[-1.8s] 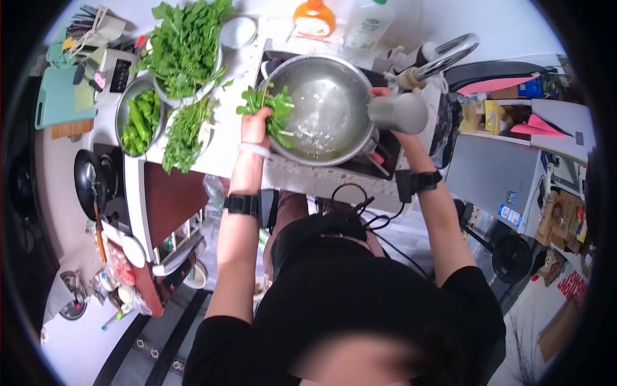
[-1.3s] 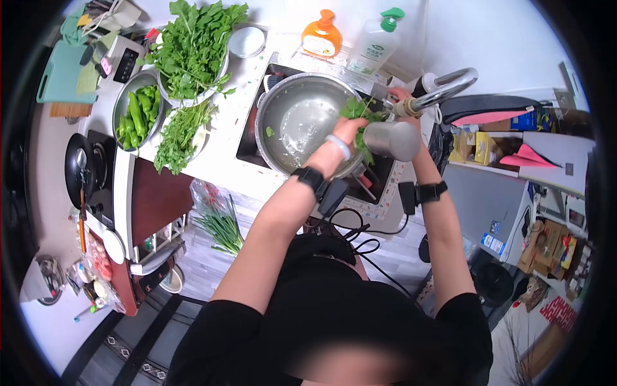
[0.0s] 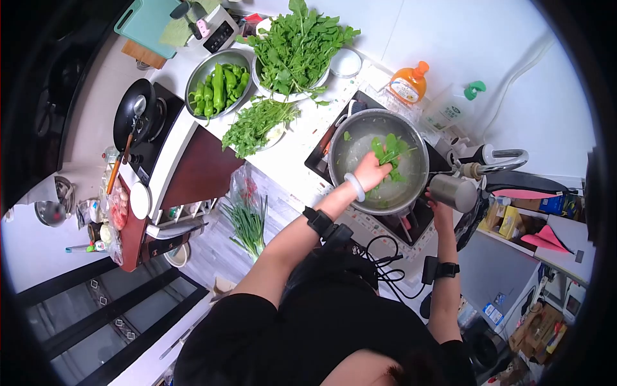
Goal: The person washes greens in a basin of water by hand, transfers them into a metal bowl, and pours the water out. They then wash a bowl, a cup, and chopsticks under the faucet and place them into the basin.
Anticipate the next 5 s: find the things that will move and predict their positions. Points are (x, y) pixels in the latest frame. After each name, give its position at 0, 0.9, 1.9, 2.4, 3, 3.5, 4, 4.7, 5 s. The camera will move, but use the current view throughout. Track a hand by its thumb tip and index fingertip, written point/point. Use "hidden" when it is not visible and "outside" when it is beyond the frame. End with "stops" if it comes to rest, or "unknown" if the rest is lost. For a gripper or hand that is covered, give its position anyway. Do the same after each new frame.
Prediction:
handful of leafy greens: (389, 153) (366, 139) (282, 57) hidden hidden hidden hidden hidden hidden
left hand: (386, 171)/(393, 163) (360, 150)/(365, 135) (286, 85)/(294, 62) (299, 53)/(292, 51) (282, 65)/(282, 42) (307, 80)/(304, 63) (292, 66)/(296, 55) (317, 143)/(318, 139) (326, 172)/(326, 165)
right hand: (437, 193)/(436, 187) (418, 198)/(416, 193) (416, 211)/(414, 206) (416, 213)/(414, 210) (417, 217)/(415, 212) (416, 218)/(414, 214) (417, 218)/(415, 214) (386, 201)/(387, 197) (382, 189)/(381, 186)

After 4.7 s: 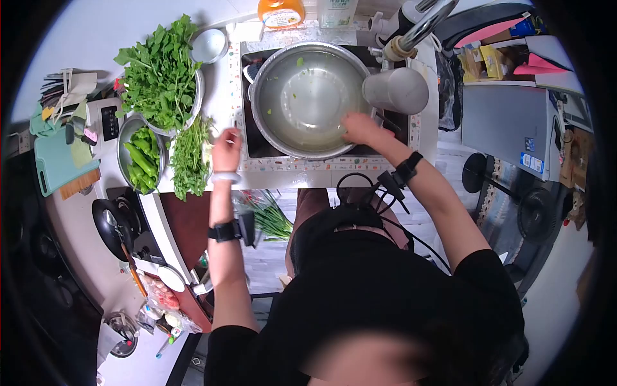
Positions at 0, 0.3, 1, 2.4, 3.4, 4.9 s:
large steel basin: (312, 100) (312, 100) (312, 100) (313, 100) (309, 101) (298, 97)
left hand: (238, 137)/(237, 133) (270, 151)/(266, 144) (276, 161)/(274, 154) (263, 131)/(249, 127) (266, 137)/(256, 136) (253, 143)/(242, 142)
right hand: (348, 131)/(346, 125) (334, 124)/(332, 121) (330, 117)/(328, 112) (386, 89)/(384, 81) (370, 91)/(364, 87) (357, 90)/(351, 84)

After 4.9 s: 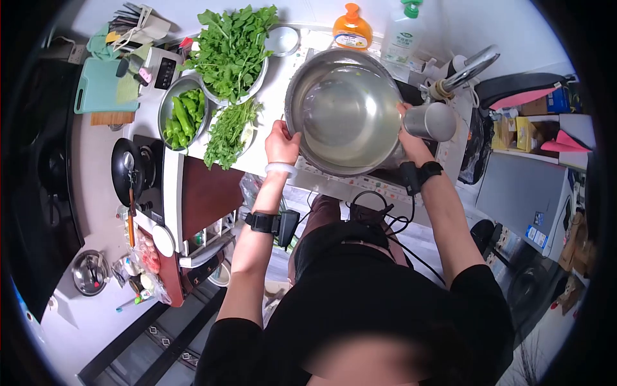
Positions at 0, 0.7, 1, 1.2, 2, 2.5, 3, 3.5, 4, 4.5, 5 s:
large steel basin: (344, 112) (326, 137) (316, 144) (311, 145) (307, 145) (304, 146) (297, 147) (285, 144) (272, 138) (269, 136) (263, 130)
metal bowl of green peppers: (183, 113) (183, 113) (183, 113) (183, 113) (183, 113) (184, 113) (175, 128) (168, 128) stops
large bowl of leafy greens: (230, 55) (230, 55) (230, 55) (230, 55) (230, 55) (230, 55) (230, 55) (230, 55) (230, 55) (229, 51) (223, 43)
white plate of cilantro: (231, 132) (231, 132) (231, 132) (231, 132) (231, 132) (231, 132) (231, 132) (231, 132) (209, 124) (202, 114) (202, 114)
left hand: (298, 134)/(288, 130) (282, 172)/(274, 171) (275, 180)/(269, 179) (270, 181)/(263, 180) (223, 173)/(224, 168) (184, 146)/(186, 145) (154, 161)/(156, 159) (227, 163)/(231, 161) (211, 153)/(213, 154) (204, 81)/(204, 81) (193, 84)/(190, 80)
right hand: (396, 125)/(392, 118) (382, 105)/(381, 104) (372, 109)/(371, 110) (368, 112)/(368, 113) (364, 117)/(365, 118) (363, 119)/(364, 121) (357, 124)/(357, 125) (344, 123)/(344, 125) (325, 118)/(326, 119) (317, 112)/(319, 113) (307, 102)/(309, 104)

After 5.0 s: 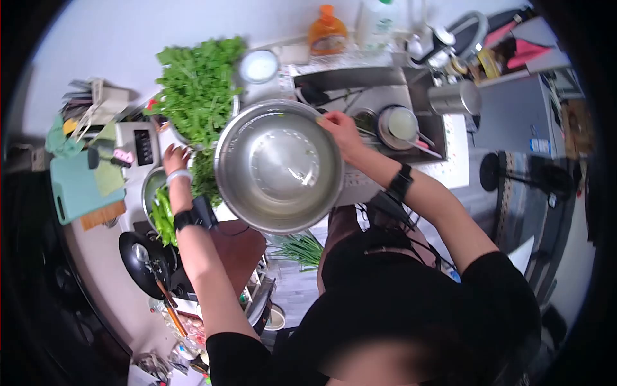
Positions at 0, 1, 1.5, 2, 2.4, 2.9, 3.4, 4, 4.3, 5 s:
small white bowl: (259, 67) (270, 62) (378, 72) (409, 83) (396, 84) stops
green leafy stems: hidden hidden hidden (349, 94) (349, 94) (349, 93) (346, 97) (395, 132) (412, 127) (409, 86)
left hand: (180, 147)/(174, 144) (272, 284)/(263, 280) (291, 266)/(280, 260) (310, 263)/(300, 257) (314, 263)/(304, 257) (312, 269)/(303, 263) (318, 265)/(309, 259) (379, 124)/(386, 119) (401, 106)/(405, 107) (417, 90)/(421, 92)
right hand: (320, 120)/(322, 121) (271, 74)/(275, 79) (369, 83)/(365, 89) (382, 91)/(382, 92) (368, 109)/(367, 109) (353, 105)/(350, 102) (353, 98)/(350, 97) (398, 129)/(394, 132) (413, 51)/(410, 37) (419, 54)/(411, 50)

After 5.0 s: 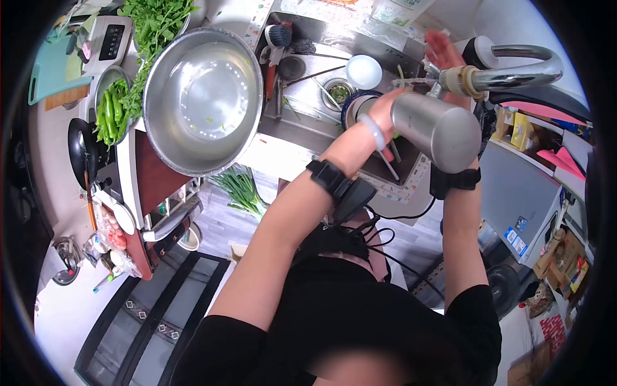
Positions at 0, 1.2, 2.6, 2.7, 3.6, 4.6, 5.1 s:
green leafy stems: (401, 81) (298, 113) (281, 125) (280, 126) (274, 133) (389, 134) (396, 124)
left hand: (408, 91)/(412, 96) (298, 114)/(307, 115) (286, 131)/(295, 135) unknown
right hand: (439, 54)/(431, 44) (306, 125)/(309, 125) (307, 113)/(309, 112) (296, 103)/(298, 101) (292, 99)/(294, 98) (481, 146)/(487, 139) (477, 96)/(493, 85)

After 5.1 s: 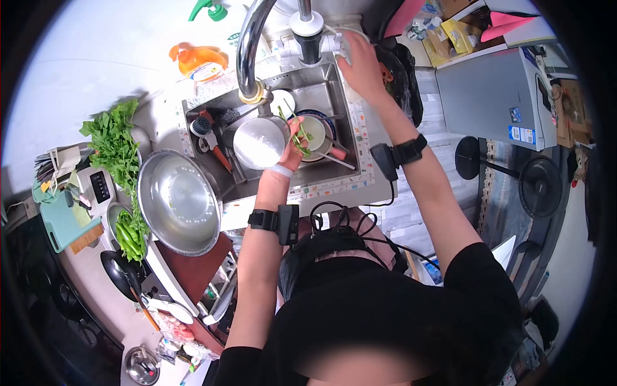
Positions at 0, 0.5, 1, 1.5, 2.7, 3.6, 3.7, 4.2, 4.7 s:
green leafy stems: (298, 135) (298, 131) (293, 123) (250, 123) (253, 163) (224, 138) (239, 144) (204, 161) (200, 166)
left hand: (296, 121)/(300, 119) (294, 120)/(297, 115) (295, 110)/(293, 111) (255, 126)/(261, 122) (246, 147)/(245, 143) (234, 140)/(245, 145) (246, 146)/(255, 150) (211, 170)/(223, 173) (201, 179)/(214, 177)
right hand: (340, 57)/(344, 36) (311, 126)/(308, 120) (363, 104)/(361, 99) (341, 65)/(333, 50) (340, 58)/(333, 44) (333, 62)/(330, 59) (327, 83)/(323, 79) (316, 118)/(311, 104) (292, 129)/(293, 127)

